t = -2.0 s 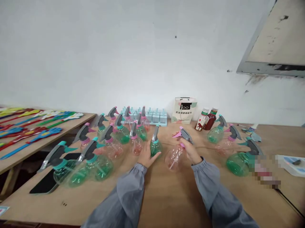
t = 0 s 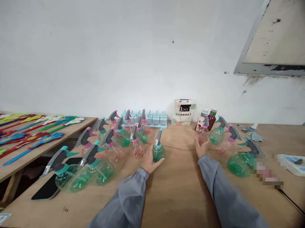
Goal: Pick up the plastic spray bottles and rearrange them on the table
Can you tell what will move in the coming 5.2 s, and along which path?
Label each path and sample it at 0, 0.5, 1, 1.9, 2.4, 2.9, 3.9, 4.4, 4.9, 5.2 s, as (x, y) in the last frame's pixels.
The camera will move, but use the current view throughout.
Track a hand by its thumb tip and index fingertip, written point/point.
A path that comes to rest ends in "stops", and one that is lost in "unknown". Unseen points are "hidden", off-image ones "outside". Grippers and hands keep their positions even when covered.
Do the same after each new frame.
green spray bottle with teal trigger: (158, 149) (172, 158) (178, 158) (179, 159) (176, 158) (177, 157) (211, 152) (210, 145) stops
pink spray bottle with pink trigger: (136, 146) (136, 146) (136, 146) (146, 148) (147, 147) (147, 147) (146, 147) (147, 148) (153, 149) (170, 160)
left hand: (162, 157)/(155, 143) (174, 169)/(168, 150) (136, 144)/(120, 141) (150, 150)/(143, 144) (150, 150)/(143, 144) (150, 150)/(144, 144) (150, 150)/(143, 144) (151, 150)/(144, 144) (159, 155)/(150, 144) (173, 171)/(164, 152)
right hand: (195, 137)/(205, 136) (170, 154)/(180, 141) (175, 140)/(173, 138) (177, 142)/(175, 141) (175, 143)/(173, 141) (178, 141)/(176, 140) (211, 137)/(215, 135) (203, 145)/(217, 141) (200, 148)/(211, 141) (170, 155)/(175, 138)

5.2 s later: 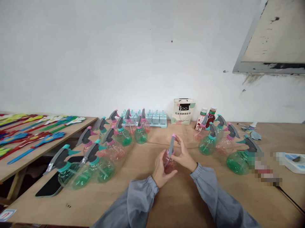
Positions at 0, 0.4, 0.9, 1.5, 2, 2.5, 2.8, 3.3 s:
pink spray bottle with pink trigger: (169, 158) (178, 157) (180, 156) (176, 157) (176, 158) (173, 157) (172, 155) (204, 164)
green spray bottle with pink trigger: (141, 133) (140, 132) (145, 144) (146, 144) stops
left hand: (172, 168)/(163, 150) (145, 132)/(131, 126) (149, 147)/(140, 141) (150, 148)/(142, 140) stops
right hand: (169, 153)/(174, 136) (172, 146)/(168, 138) (171, 141)/(168, 140) (172, 142)/(169, 140) (173, 142)/(171, 141) (173, 142)/(171, 141) (174, 139)/(173, 140) (202, 147)/(206, 153)

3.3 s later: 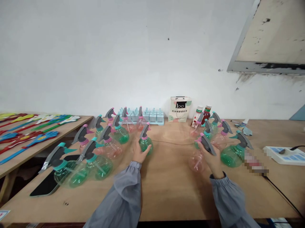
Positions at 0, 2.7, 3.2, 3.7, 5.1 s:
pink spray bottle with pink trigger: (199, 158) (219, 158) (219, 154) (216, 151) (216, 151)
green spray bottle with pink trigger: (145, 141) hidden (153, 145) (152, 145) (175, 150)
pink spray bottle with pink trigger: (141, 120) (141, 120) (141, 120) (141, 120) (146, 124)
right hand: (198, 142)/(202, 148) (208, 156)/(232, 154) (214, 156)/(224, 149) unknown

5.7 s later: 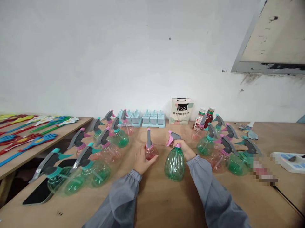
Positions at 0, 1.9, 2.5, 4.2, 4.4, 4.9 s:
green spray bottle with pink trigger: (175, 160) (183, 145) (187, 130) stops
pink spray bottle with pink trigger: (150, 148) (149, 149) (150, 149) (169, 162) stops
green spray bottle with teal trigger: (95, 171) (95, 171) (95, 171) (107, 168) (134, 158) (144, 144)
left hand: (155, 155)/(148, 145) (155, 155)/(147, 146) (155, 155)/(148, 145) (113, 166)/(102, 161) (138, 159)/(131, 149) (149, 149)/(140, 139)
right hand: (173, 145)/(167, 140) (182, 135)/(183, 130) (181, 131)/(191, 127) (163, 145)/(160, 139) (165, 147)/(160, 142) (164, 148)/(159, 144)

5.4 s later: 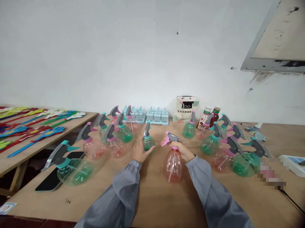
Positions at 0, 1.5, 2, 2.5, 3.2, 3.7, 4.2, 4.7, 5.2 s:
pink spray bottle with pink trigger: (173, 162) (174, 155) (194, 140) stops
green spray bottle with teal trigger: (148, 141) (148, 140) (148, 140) (148, 140) (164, 152) (171, 153) (174, 161) (173, 164) (172, 165)
pink spray bottle with pink trigger: (115, 145) (115, 145) (115, 145) (115, 145) (115, 145) (115, 145) (129, 141) (143, 144) (143, 143)
left hand: (153, 146)/(143, 135) (153, 145)/(143, 135) (153, 145)/(143, 135) (153, 146)/(143, 135) (163, 159)/(161, 144) (112, 138)/(90, 138) (140, 142)/(133, 139) (151, 148)/(143, 142) (151, 148)/(144, 141)
right hand: (169, 145)/(166, 143) (172, 136)/(171, 133) (193, 127)/(196, 121) (191, 129)/(199, 124) (158, 151)/(168, 132) (168, 143)/(166, 132) (172, 143)/(164, 135) (170, 144)/(164, 141) (170, 145)/(164, 142)

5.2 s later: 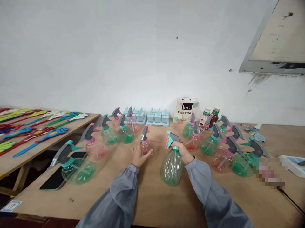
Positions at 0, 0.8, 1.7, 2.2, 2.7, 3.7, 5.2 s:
green spray bottle with teal trigger: (172, 164) (171, 161) (199, 158) (200, 156) stops
pink spray bottle with pink trigger: (144, 144) (145, 144) (145, 143) (145, 144) (152, 148) (168, 160) (167, 163)
green spray bottle with teal trigger: (125, 132) (125, 132) (125, 132) (125, 132) (125, 132) (125, 132) (138, 142)
left hand: (151, 149)/(144, 142) (151, 149)/(144, 143) (151, 149)/(145, 143) (151, 149)/(144, 142) (151, 151)/(150, 141) (132, 131)/(120, 127) (143, 144)/(134, 135)
right hand: (170, 145)/(164, 143) (171, 143)/(167, 140) (201, 145)/(200, 141) (199, 142)/(210, 135) (177, 161)/(182, 152) (164, 144)/(159, 141) (166, 147)/(163, 146)

